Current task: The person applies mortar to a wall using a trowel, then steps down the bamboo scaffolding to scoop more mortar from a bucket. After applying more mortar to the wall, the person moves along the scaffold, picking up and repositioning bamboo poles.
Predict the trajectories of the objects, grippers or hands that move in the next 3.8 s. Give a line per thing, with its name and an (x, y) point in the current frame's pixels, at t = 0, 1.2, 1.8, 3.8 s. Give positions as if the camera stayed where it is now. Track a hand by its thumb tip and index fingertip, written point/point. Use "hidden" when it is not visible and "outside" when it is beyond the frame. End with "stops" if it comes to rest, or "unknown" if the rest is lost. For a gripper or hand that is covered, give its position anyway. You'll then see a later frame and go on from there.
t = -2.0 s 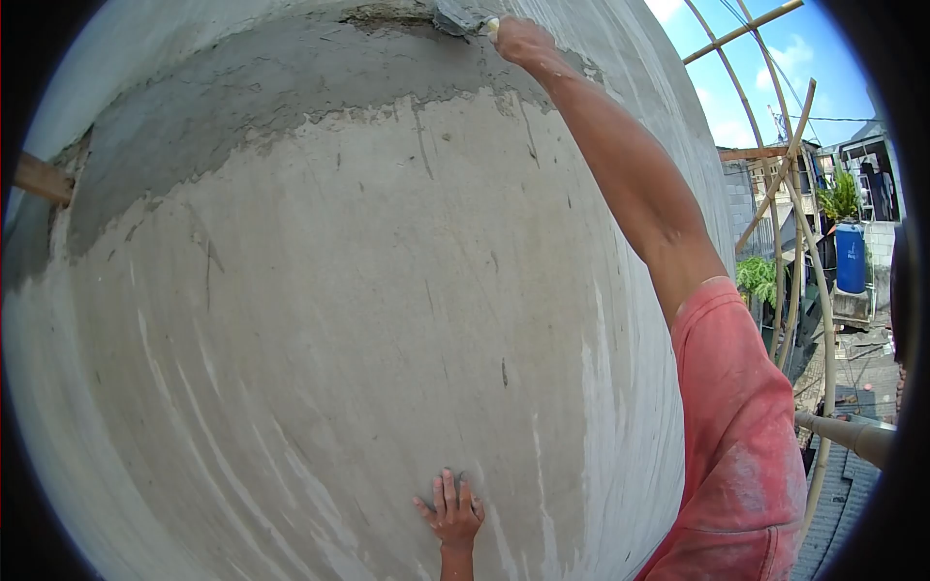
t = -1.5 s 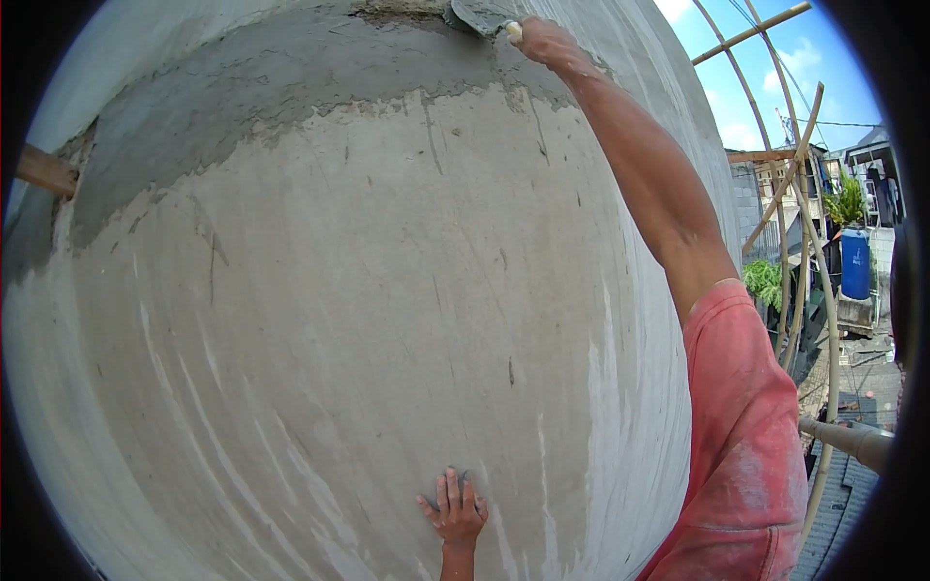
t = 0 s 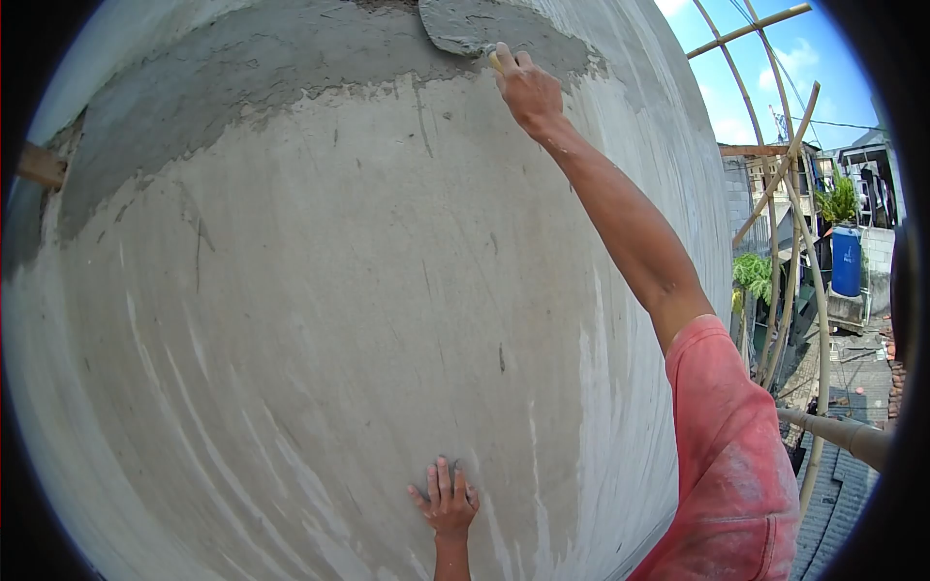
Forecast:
steel trowel with wooden handle: (468, 35) (448, 35) (547, 64) hidden
right hand: (498, 72)/(503, 53) (469, 72)/(478, 52) (566, 90)/(570, 81) (698, 568)/(703, 556)

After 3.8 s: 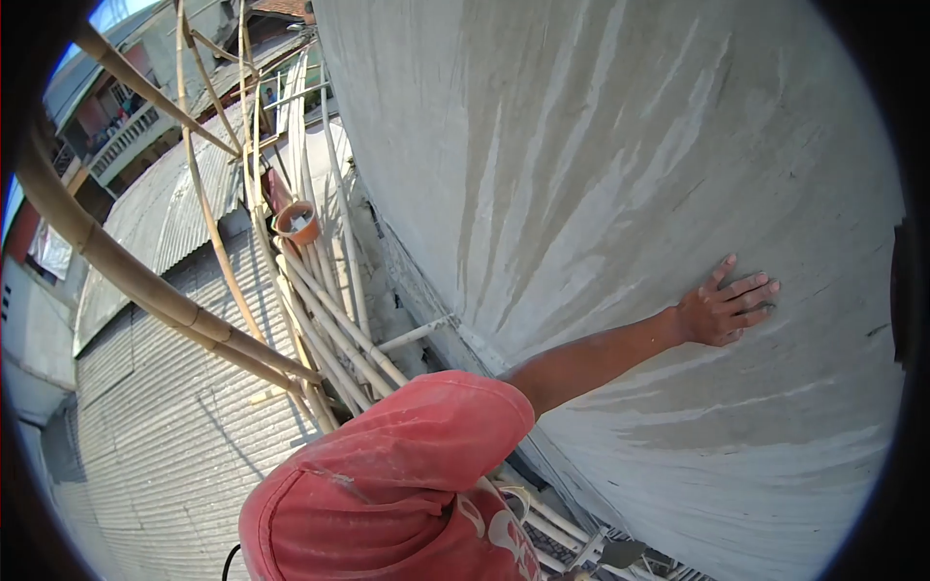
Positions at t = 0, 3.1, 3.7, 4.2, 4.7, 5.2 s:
left hand: (740, 324)/(762, 315) (749, 335)/(776, 302) (727, 328)/(751, 305) (714, 234)/(727, 205) stops
right hand: (560, 574)/(570, 577) (520, 559)/(523, 558) unknown

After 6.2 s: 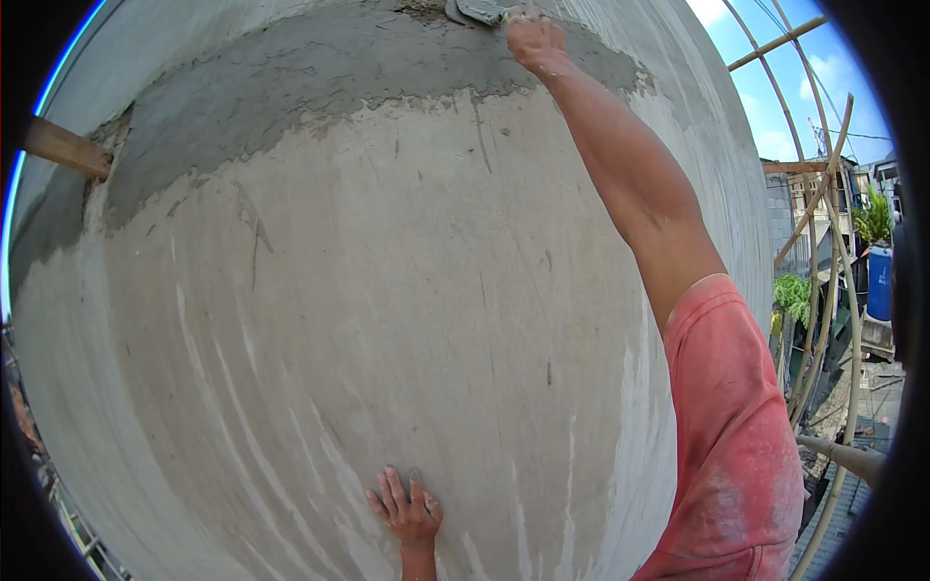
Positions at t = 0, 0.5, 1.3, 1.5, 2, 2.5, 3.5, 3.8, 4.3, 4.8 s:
steel trowel with wooden handle: (484, 13) (537, 17) (502, 16) (464, 16) (478, 16) (499, 30) (487, 50) (577, 64) (521, 36) (522, 45)
right hand: (519, 24)/(521, 17) (566, 38)/(564, 28) (542, 38)/(545, 32) (503, 35)/(506, 27) (518, 34)/(517, 26) (536, 57)/(534, 42) (528, 92)/(524, 64) (598, 99)/(602, 82) (558, 70)/(557, 57) (567, 76)/(564, 65)

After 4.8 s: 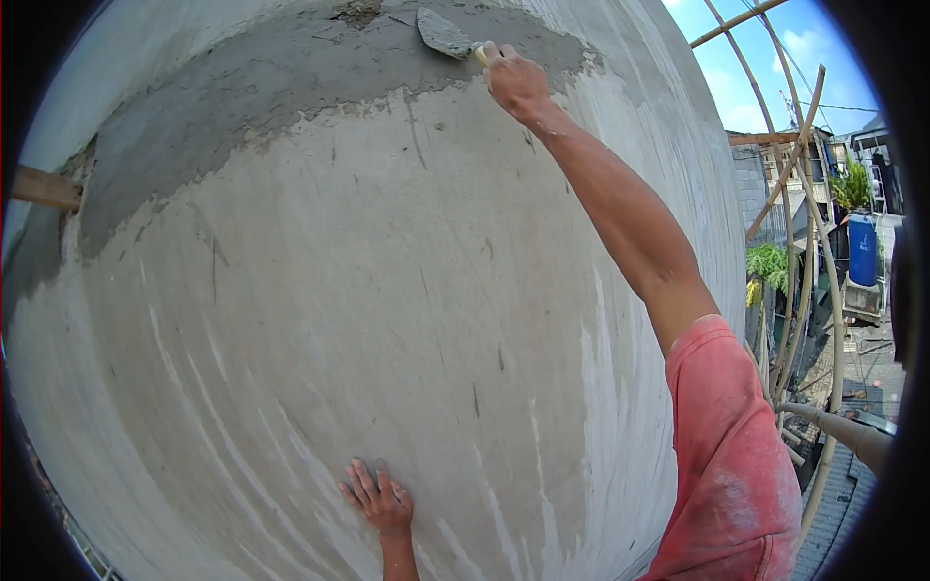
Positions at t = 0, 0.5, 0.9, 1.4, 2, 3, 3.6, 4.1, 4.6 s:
steel trowel with wooden handle: (452, 39) (527, 30) (477, 75) (640, 365) (447, 18) (396, 4) (406, 3) (389, 5) outside
left hand: (389, 485)/(375, 465) (388, 484)/(377, 465) (387, 485)/(376, 466) (390, 483)/(378, 464) (389, 484)/(378, 465) (393, 483)/(379, 466) (374, 489)/(293, 482) (373, 493)/(294, 485) unknown
right hand: (498, 65)/(496, 53) (546, 48)/(548, 45) (513, 119)/(522, 104) (655, 401)/(667, 386) (475, 56)/(491, 43) (417, 18)/(422, 21) (412, 12)/(426, 10) (402, 20)/(422, 11) (404, 12)/(411, 13)

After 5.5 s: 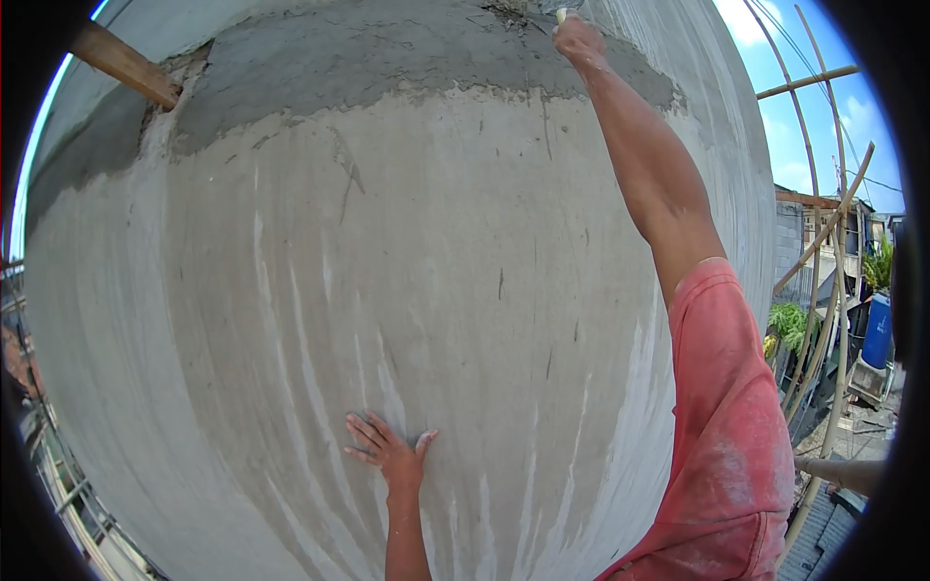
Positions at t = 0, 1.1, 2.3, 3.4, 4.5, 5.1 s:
steel trowel with wooden handle: (551, 15) (524, 15) (578, 64) (517, 54) (528, 64) (652, 421)
right hand: (552, 29)/(566, 24) (544, 27)/(548, 26) (596, 96)/(610, 94) (536, 82)/(547, 81) (547, 90)/(557, 90) (673, 452)/(651, 462)

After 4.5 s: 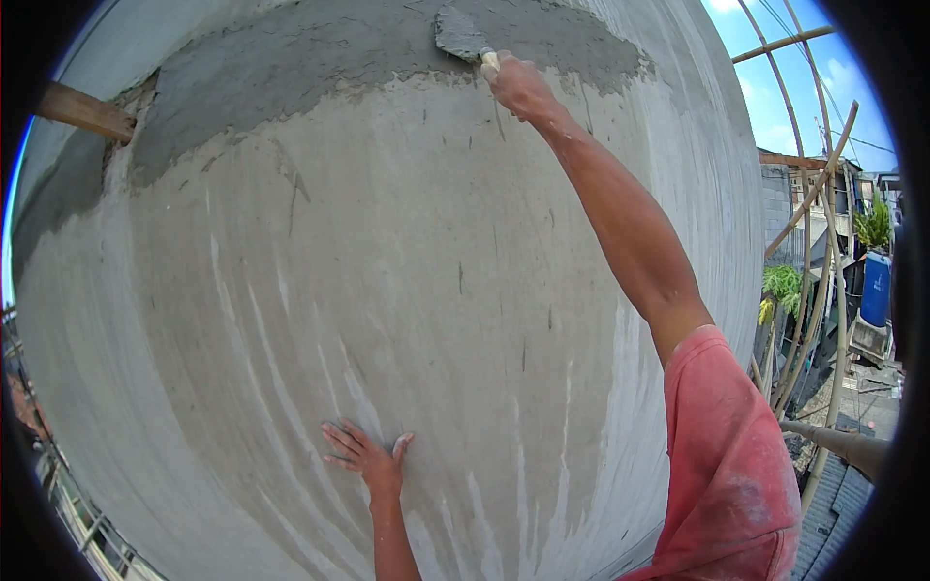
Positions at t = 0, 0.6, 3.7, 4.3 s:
steel trowel with wooden handle: (468, 44) (640, 407) hidden (606, 156)
right hand: (490, 67)/(503, 67) (664, 440)/(642, 450) unknown

